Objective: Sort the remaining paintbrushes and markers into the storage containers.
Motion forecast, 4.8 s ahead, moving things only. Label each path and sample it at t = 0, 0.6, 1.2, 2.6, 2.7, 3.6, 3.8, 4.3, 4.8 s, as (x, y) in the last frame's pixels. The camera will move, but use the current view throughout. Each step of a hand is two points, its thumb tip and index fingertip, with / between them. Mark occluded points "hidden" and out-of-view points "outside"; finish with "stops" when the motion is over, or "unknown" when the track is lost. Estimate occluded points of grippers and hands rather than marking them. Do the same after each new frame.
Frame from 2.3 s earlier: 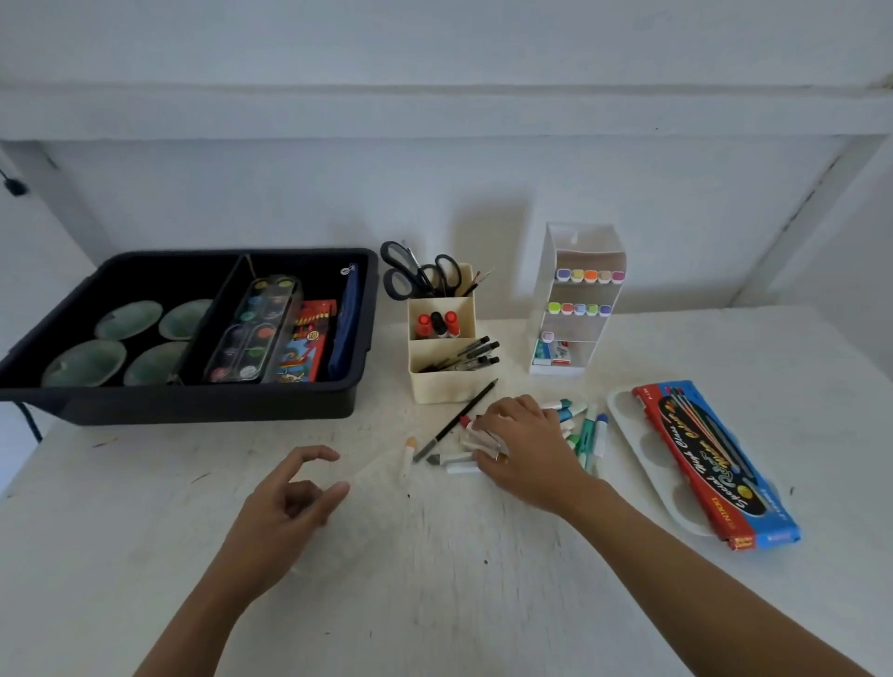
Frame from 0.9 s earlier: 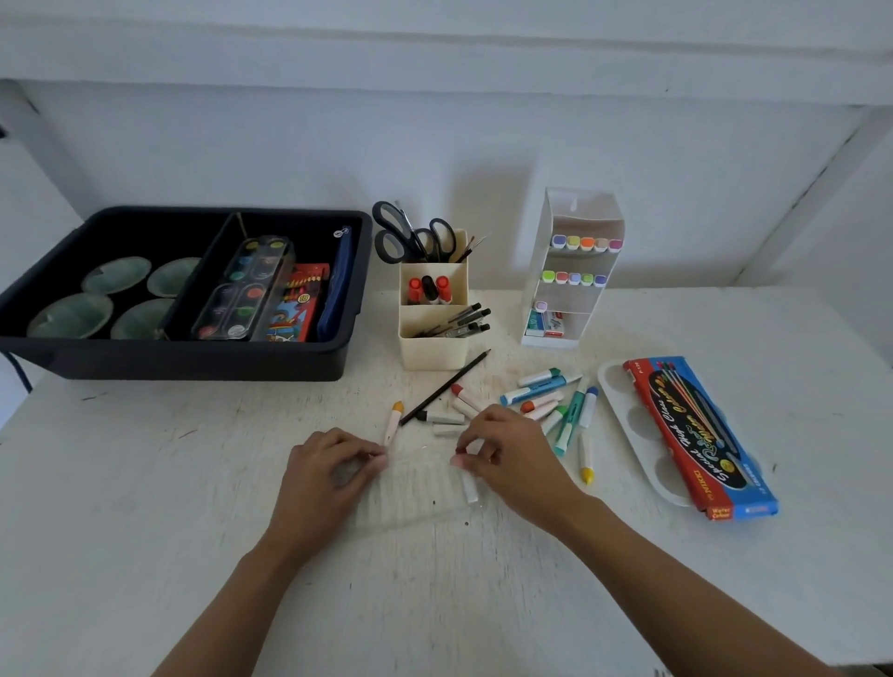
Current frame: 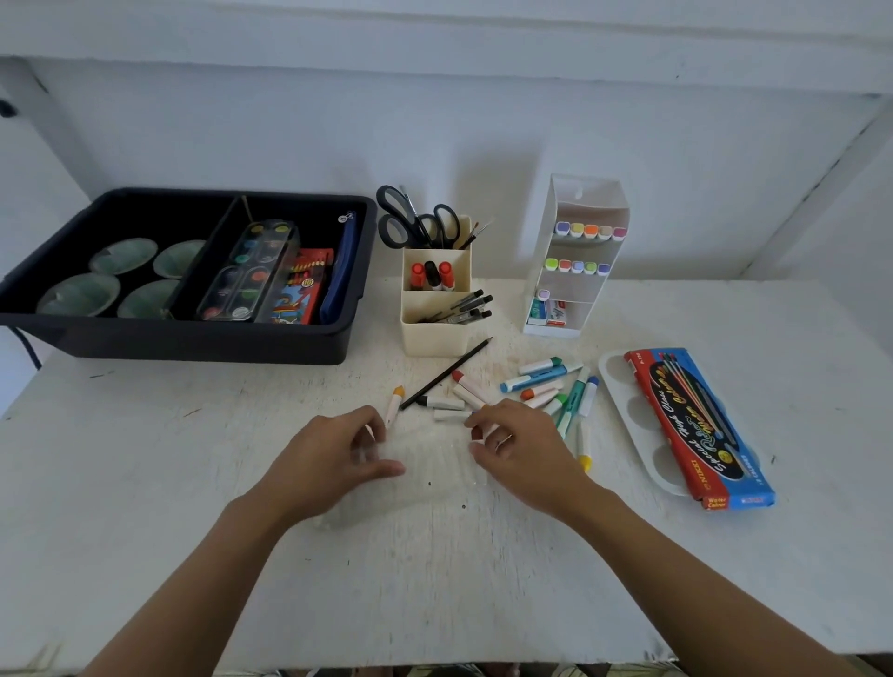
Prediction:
clear plastic crayon tray: (402, 475) (430, 466) (441, 495) (424, 482) (425, 478) (403, 461) stops
brown crayon: hidden hidden (474, 410) (466, 453) stops
purple crayon: (451, 416) (451, 416) (451, 416) (451, 416) (451, 416) (458, 401) (446, 440) (449, 458) (447, 448)
left hand: (406, 468)/(386, 444) (407, 445)/(416, 444) (408, 419)/(437, 418) (429, 484)/(425, 439) (425, 477)/(423, 430) (398, 483)/(386, 454) stops
right hand: (469, 442)/(463, 425) (473, 428)/(455, 402) (452, 388)/(447, 371) (462, 450)/(465, 452) (469, 457)/(465, 449) (472, 400)/(458, 387) (463, 428)/(440, 429) (470, 458)/(433, 449) (442, 400)/(432, 390)

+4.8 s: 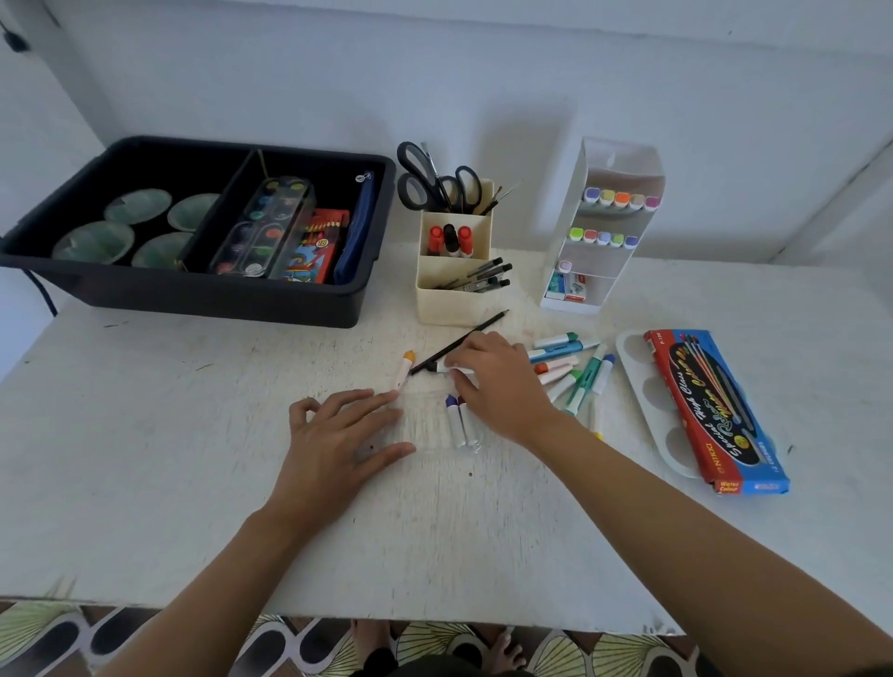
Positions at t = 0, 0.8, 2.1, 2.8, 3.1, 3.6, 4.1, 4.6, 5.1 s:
black crayon: (445, 366) (444, 395) (447, 417) stops
yellow-orange crayon: (402, 373) (399, 362) (434, 414) stops
red crayon: (481, 353) (481, 353) (481, 353) (481, 353) (475, 357) (464, 364) (452, 372) (425, 419) (421, 418)
ochre crayon: (486, 368) (486, 368) (486, 368) (486, 368) (495, 373) (481, 371) (390, 371) (398, 408) (410, 429)
left hand: (405, 443)/(396, 418) (404, 354)/(397, 343) (436, 414)/(430, 420) (456, 380)/(461, 362) (488, 364)/(498, 361) (472, 366)/(483, 364) (398, 382)/(400, 342) (418, 414)/(404, 375) (403, 417)/(414, 388)
right hand: (453, 369)/(444, 359) (428, 400)/(427, 386) (471, 411)/(454, 400) (511, 368)/(504, 354) (500, 369)/(489, 358) (490, 361)/(489, 343) (454, 384)/(441, 349) (414, 432)/(416, 421) (417, 428)/(410, 418)

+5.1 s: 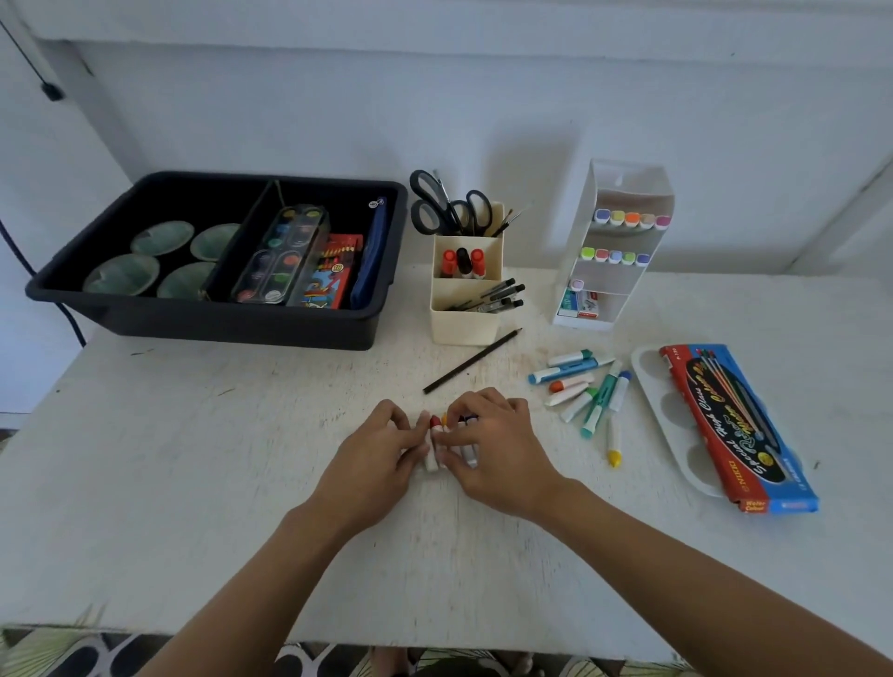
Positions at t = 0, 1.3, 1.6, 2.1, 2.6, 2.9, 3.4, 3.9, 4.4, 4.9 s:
light green crayon: (578, 403) hidden (573, 407) (487, 405) (422, 427) (423, 446) (416, 440) stops
white crayon: (567, 395) (567, 393) (538, 399) (474, 423) (400, 450) (405, 453) (403, 444) stops
blue crayon: (618, 391) (618, 391) (618, 391) (618, 391) (618, 391) (618, 391) (618, 391) (618, 391) (559, 395) (498, 400)
red-orange crayon: (569, 382) (569, 382) (569, 382) (569, 382) (569, 382) (569, 382) (569, 382) (569, 382) (559, 381) (521, 377)
left hand: (422, 439)/(431, 409) (557, 398)/(560, 386) (535, 396)/(540, 381) (391, 407)/(403, 401) (404, 422)/(398, 415) (410, 449)/(401, 427) (409, 454)/(406, 429) (422, 425)/(426, 408) (555, 392)/(556, 373) (517, 377)/(526, 366)
right hand: (435, 450)/(428, 440) (583, 401)/(578, 383) (571, 403)/(567, 395) (471, 406)/(458, 402) (412, 421)/(405, 399) (410, 423)/(411, 417) (414, 447)/(408, 433) (469, 402)/(458, 387) (651, 417)/(619, 389) (611, 387)/(605, 378)

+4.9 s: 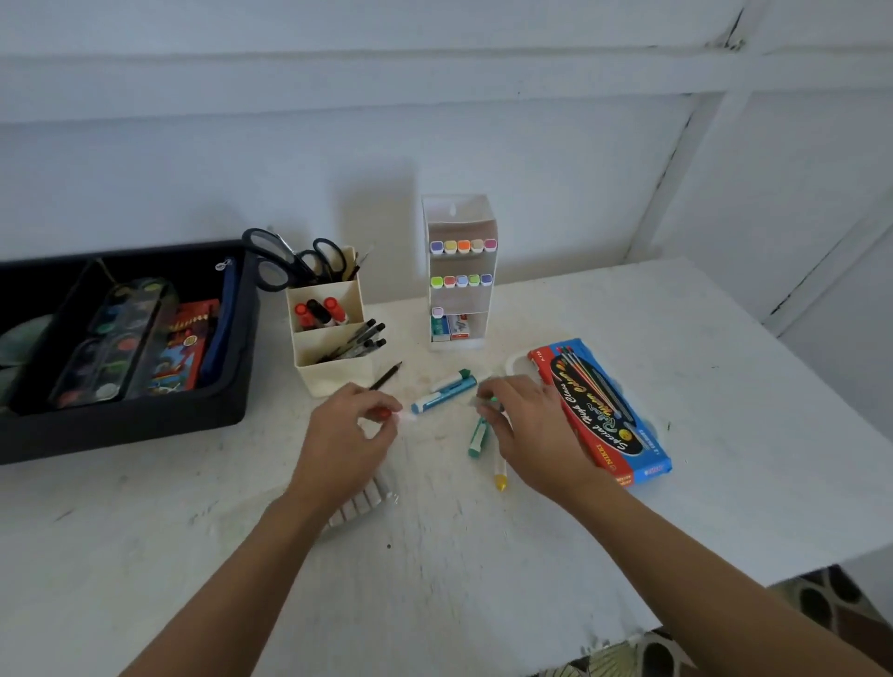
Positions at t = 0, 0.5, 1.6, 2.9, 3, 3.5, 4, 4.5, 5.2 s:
blue crayon: (382, 444) (309, 468) (280, 524) (281, 508) stops
red-orange crayon: (398, 415) (191, 510) (262, 529) (267, 514) stops
yellow crayon: (501, 469) (501, 469) (501, 469) hidden hidden (497, 438) (366, 463) (317, 492) (245, 534)
dark green crayon: (452, 381) (452, 381) (452, 381) (452, 381) (452, 381) (455, 379) (280, 443) (225, 530) (233, 542)
left hand: (394, 415)/(401, 402) (220, 504)/(230, 484) (260, 545)/(251, 503) (409, 414)/(417, 397) (436, 393)/(441, 372) (457, 386)/(462, 376) (298, 446)/(299, 424) (245, 526)/(224, 516) (235, 542)/(224, 519)
right hand: (480, 405)/(476, 396) (292, 477)/(272, 472) (264, 519)/(264, 505) (452, 430)/(462, 433) (473, 449)/(494, 448) (497, 442)/(490, 432) (362, 463)/(342, 464) (272, 505)/(241, 523) (224, 543)/(243, 521)

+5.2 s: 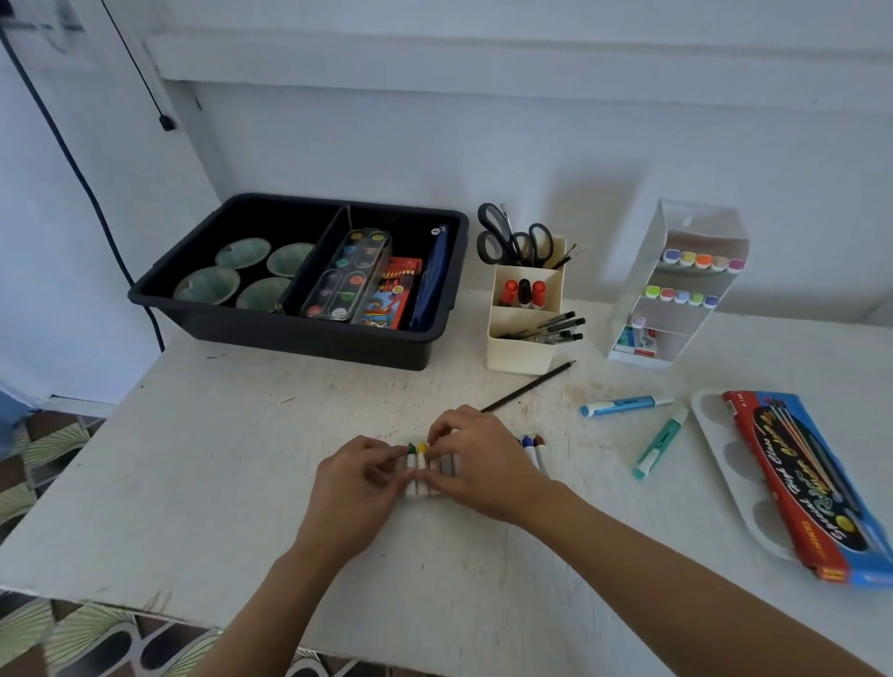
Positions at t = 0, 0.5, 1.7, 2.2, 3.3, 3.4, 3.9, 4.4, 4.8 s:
dark green crayon: (410, 469) (419, 452) stops
blue marker: (624, 406) (624, 406) (611, 372) (629, 358) (641, 332) (645, 325) (649, 322) (647, 325) (645, 328)
teal green marker: (660, 444) (660, 444) (707, 339) (664, 327) (666, 326) (667, 328) (658, 331) (657, 330) hidden
left hand: (414, 470)/(408, 447) (438, 439)/(440, 420) (633, 381)/(640, 358) (663, 365)/(660, 336) (662, 334)/(659, 315) (666, 329)/(651, 310) (658, 311)/(672, 286) (644, 321)/(647, 302) (641, 313)/(663, 296)
right hand: (410, 467)/(421, 455) (506, 410)/(497, 401) (703, 361)/(723, 342) (661, 342)/(666, 331) (671, 338)/(668, 314) (670, 337)/(666, 313) (660, 337)/(652, 311) (658, 333)/(649, 307) (655, 332)/(652, 307)

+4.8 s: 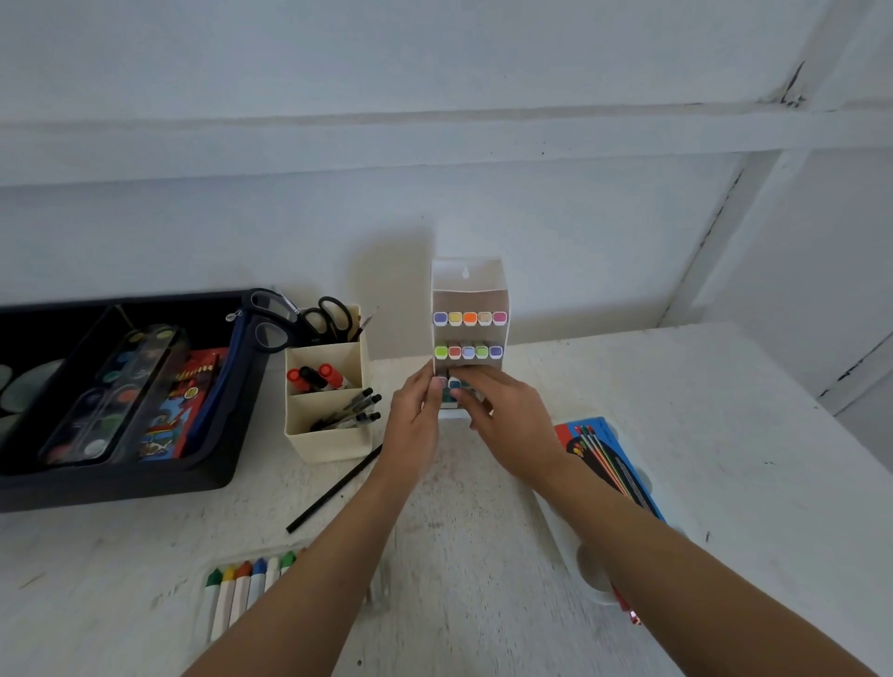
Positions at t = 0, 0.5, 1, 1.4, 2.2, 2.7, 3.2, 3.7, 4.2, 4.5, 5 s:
black pencil: (339, 486) (339, 486) (339, 486) (339, 486) (339, 486) (339, 486) (339, 486) (353, 485) (347, 494) (296, 491) (265, 531)
left hand: (439, 375)/(454, 353) (427, 375)/(430, 357) (433, 372)/(442, 349) (441, 374)/(451, 356) (441, 375)/(447, 354) (425, 436)/(432, 415) (281, 575)/(291, 537) (296, 575)/(304, 538) (286, 563)/(296, 541) (178, 507)/(185, 505) (122, 418)/(122, 407)
right hand: (455, 391)/(450, 365) (452, 401)/(453, 376) (449, 394)/(453, 368) (452, 385)/(451, 369) (467, 387)/(467, 372) (462, 441)/(457, 438) (364, 511)/(346, 490) (369, 488)/(352, 467) (358, 483)/(352, 478) (309, 486)/(308, 482) (174, 482)/(168, 483)

